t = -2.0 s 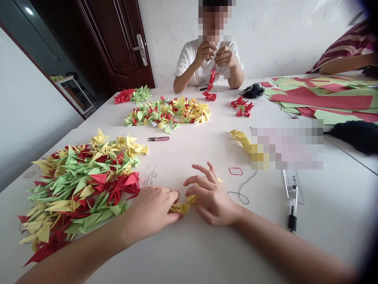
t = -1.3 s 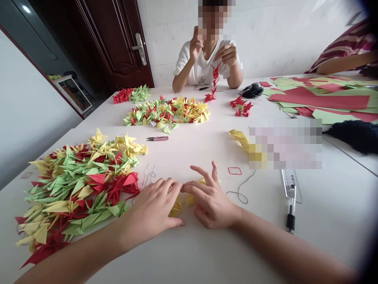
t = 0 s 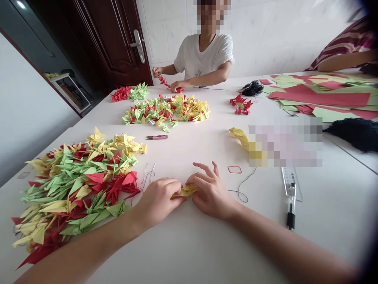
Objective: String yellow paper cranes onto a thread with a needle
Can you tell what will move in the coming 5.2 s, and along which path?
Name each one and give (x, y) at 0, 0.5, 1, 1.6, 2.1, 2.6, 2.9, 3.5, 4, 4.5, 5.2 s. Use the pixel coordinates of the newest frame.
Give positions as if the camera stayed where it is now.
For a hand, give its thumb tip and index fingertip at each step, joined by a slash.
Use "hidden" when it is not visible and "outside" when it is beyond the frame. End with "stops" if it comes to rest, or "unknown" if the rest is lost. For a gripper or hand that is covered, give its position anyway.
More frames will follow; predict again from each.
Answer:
left hand: (178, 195)/(173, 199) (176, 196)/(172, 198) (181, 192)/(171, 194) (186, 195)/(173, 195) (183, 194)/(175, 193) (187, 193)/(177, 191) (184, 201)/(178, 186) (172, 192)/(173, 200) (176, 200)/(176, 191) (188, 199)/(188, 190) (183, 211)/(187, 199)
right hand: (200, 193)/(188, 188) (201, 189)/(193, 186) (201, 188)/(193, 184) (199, 189)/(192, 185) (199, 190)/(192, 186) (190, 194)/(183, 184) (186, 190)/(183, 186) (194, 194)/(186, 189) (191, 193)/(185, 189) (197, 191)/(187, 177) (184, 198)/(182, 175)

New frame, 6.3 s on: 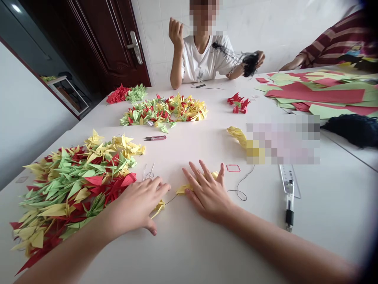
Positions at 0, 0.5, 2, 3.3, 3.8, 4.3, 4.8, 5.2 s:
string of yellow paper cranes on black thread: (184, 189) (180, 187) (178, 196) (178, 197) (180, 195) (180, 199) stops
left hand: (154, 231)/(163, 197) (173, 195)/(173, 190) (149, 195)/(154, 204) (160, 206)/(157, 205) (157, 205)/(155, 202) (157, 207)/(156, 204) (158, 209)/(156, 205) (160, 209)/(158, 205)
right hand: (187, 189)/(183, 171) (183, 200)/(176, 179) (181, 199)/(182, 194) (187, 197)/(178, 195) (189, 197)/(183, 197) (189, 199)/(183, 200) (184, 200)/(180, 201) (186, 202)/(187, 206)

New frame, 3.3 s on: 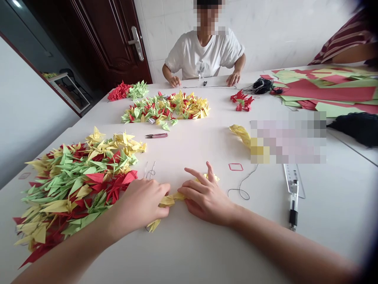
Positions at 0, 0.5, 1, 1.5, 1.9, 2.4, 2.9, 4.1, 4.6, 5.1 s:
left hand: (162, 204)/(159, 203) (158, 203)/(157, 200) (159, 205)/(157, 202) (160, 207)/(158, 203) (161, 207)/(159, 203) (170, 205)/(164, 204) (179, 204)/(176, 203) (169, 199)/(174, 197) (151, 201)/(157, 207) unknown
right hand: (188, 195)/(179, 193) (191, 195)/(185, 195) (191, 197)/(185, 198) (186, 199)/(182, 200) (188, 200)/(189, 205) (192, 195)/(189, 201) (193, 194)/(186, 197) (193, 198)/(181, 193) (194, 197)/(182, 196) (196, 196)/(185, 195)

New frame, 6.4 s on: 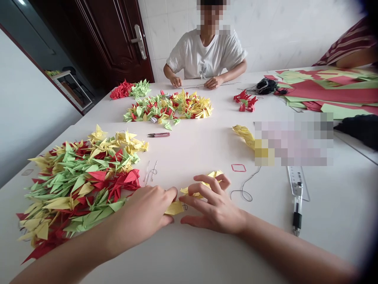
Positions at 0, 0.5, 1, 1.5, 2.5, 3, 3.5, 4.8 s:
left hand: (169, 215)/(168, 208) (163, 213)/(165, 209) (154, 206)/(153, 213) (131, 208)/(136, 218) (181, 200)/(171, 206) (171, 201)/(159, 213) (169, 199)/(157, 212) (180, 201)/(170, 211)
right hand: (182, 216)/(182, 199) (183, 208)/(184, 197) (185, 203)/(184, 193) (185, 202)/(185, 192) (184, 201)/(185, 195) (190, 197)/(183, 191) (197, 195)/(191, 195) (186, 205)/(184, 196)

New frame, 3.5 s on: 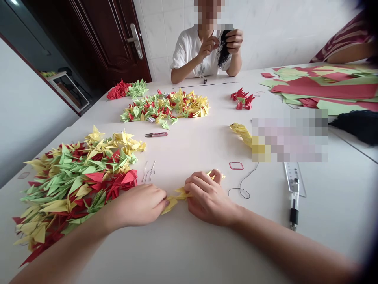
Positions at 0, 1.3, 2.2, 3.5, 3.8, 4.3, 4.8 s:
string of yellow paper cranes on black thread: (188, 192) (192, 193) (194, 192) (196, 190) (196, 190) (189, 192) (187, 189)
left hand: (167, 199)/(154, 212) (178, 200)/(168, 211) (167, 196)/(164, 205) (168, 201)/(168, 211) (164, 201)/(166, 211) (155, 198)/(151, 207) (182, 213)/(170, 200)
right hand: (194, 194)/(188, 194) (183, 204)/(181, 196) (194, 202)/(184, 198) (194, 203)/(187, 198) (195, 203)/(188, 196) (195, 196)/(186, 185) (199, 186)/(185, 177)

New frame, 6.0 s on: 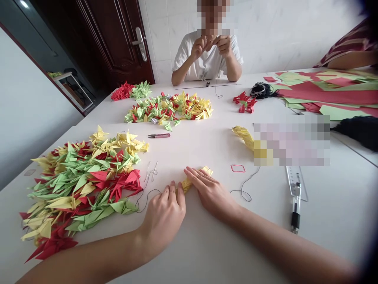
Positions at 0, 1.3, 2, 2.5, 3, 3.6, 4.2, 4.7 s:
string of yellow paper cranes on black thread: (188, 184) (187, 178) (187, 179) (187, 180) (182, 180) (185, 177) (189, 176) (191, 177)
left hand: (170, 201)/(181, 187) (172, 186)/(175, 179) (176, 183)/(182, 176) (181, 189)/(182, 176) (152, 194)/(160, 178) (153, 185)/(154, 191) (156, 184)/(156, 192) (147, 189)/(147, 194)
right hand: (199, 183)/(183, 172) (198, 180)/(190, 173) (196, 179)/(187, 171) (194, 185)/(189, 171) (196, 181)/(187, 171) (205, 178)/(193, 169) (185, 206)/(173, 180) (185, 201)/(177, 185)

